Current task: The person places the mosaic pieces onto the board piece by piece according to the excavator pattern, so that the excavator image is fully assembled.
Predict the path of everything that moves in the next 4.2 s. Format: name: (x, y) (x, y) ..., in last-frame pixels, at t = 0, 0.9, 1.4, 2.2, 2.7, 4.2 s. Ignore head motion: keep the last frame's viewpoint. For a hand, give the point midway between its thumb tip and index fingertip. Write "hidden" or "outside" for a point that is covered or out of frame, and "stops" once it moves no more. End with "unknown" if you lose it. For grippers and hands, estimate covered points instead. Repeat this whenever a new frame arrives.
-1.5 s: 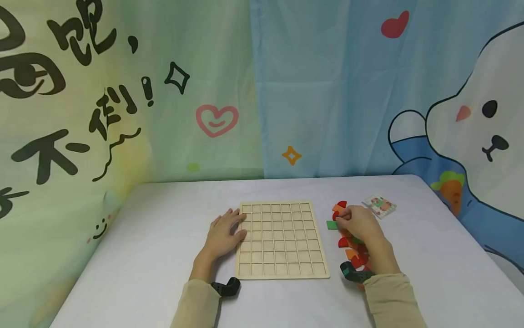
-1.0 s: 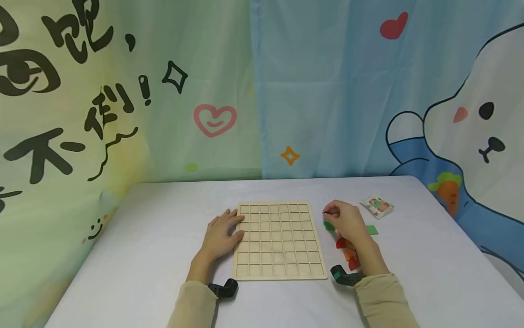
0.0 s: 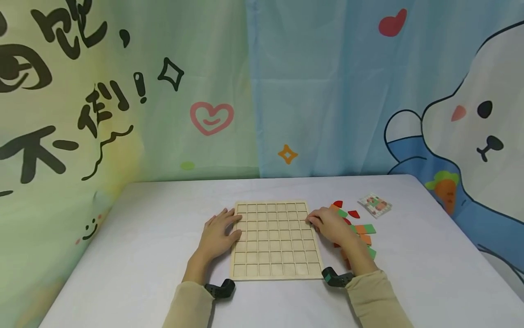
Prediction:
blue semicircle mosaic piece: (309, 221) (314, 213) (318, 216) (319, 214) (313, 219) (308, 222)

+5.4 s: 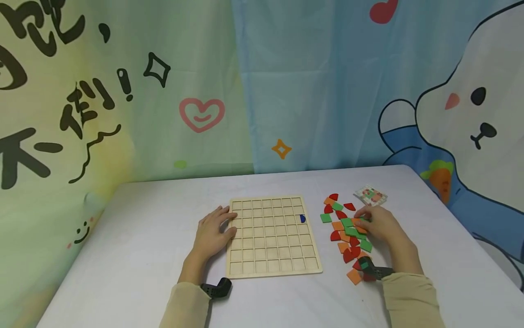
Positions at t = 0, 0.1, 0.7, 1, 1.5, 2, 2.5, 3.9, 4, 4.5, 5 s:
orange square mosaic piece: (357, 222) (357, 222) (342, 213) (305, 226) stops
green square mosaic piece: (366, 221) (366, 221) (366, 221) (366, 221) (366, 221) (366, 221) (366, 221) (365, 215) (358, 212) (300, 224) (294, 228)
right hand: (359, 219) (359, 219) (344, 211) (311, 220) (308, 224) (312, 223) (371, 220) (365, 215) (358, 213) (306, 223) (298, 227)

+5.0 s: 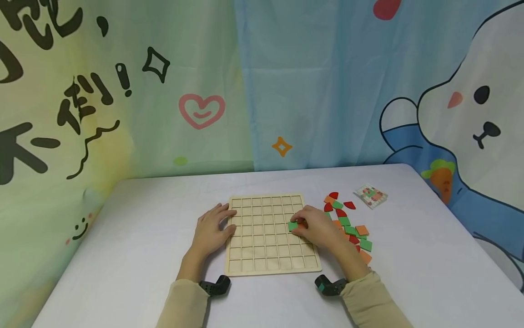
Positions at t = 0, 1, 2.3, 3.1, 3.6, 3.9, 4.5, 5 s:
green square mosaic piece: (337, 205) (337, 205) (337, 205) (337, 204) (337, 203) (329, 197) (291, 226) (291, 227)
right hand: (297, 225) (296, 215) (297, 214) (342, 203) (341, 202) (332, 198) (298, 221) (296, 223)

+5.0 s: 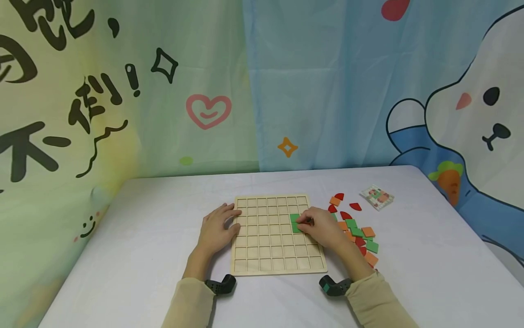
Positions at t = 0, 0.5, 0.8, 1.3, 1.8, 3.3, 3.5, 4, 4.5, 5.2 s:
right hand: (302, 223) (325, 212) (356, 217) (355, 223) (356, 222) stops

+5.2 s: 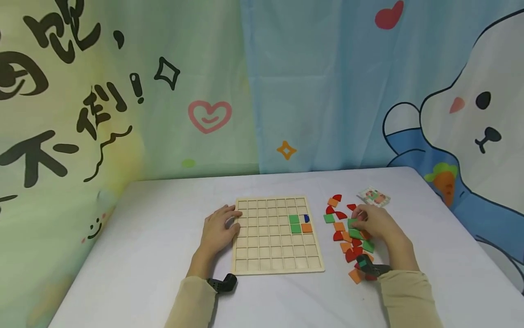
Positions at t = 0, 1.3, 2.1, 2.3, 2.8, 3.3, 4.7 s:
green square mosaic piece: (352, 222) (309, 217) (286, 225) (285, 227) stops
right hand: (356, 221) (313, 215) (293, 221) (291, 224) (291, 225) (295, 226) (332, 218)

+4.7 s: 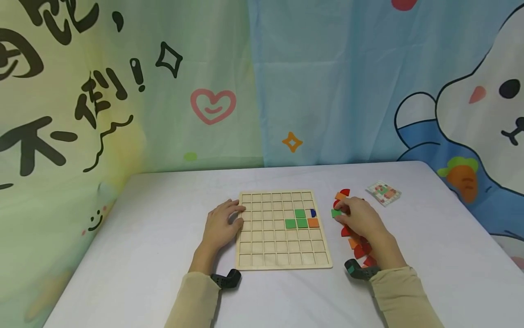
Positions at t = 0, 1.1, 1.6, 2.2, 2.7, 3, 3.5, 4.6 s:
green square mosaic piece: (337, 213) (336, 213) (336, 213) (331, 213) (317, 208) (293, 211) (281, 222) (279, 223)
right hand: (340, 213) (339, 212) (338, 213) (335, 212) (322, 206) (300, 208) (286, 217) (286, 219)

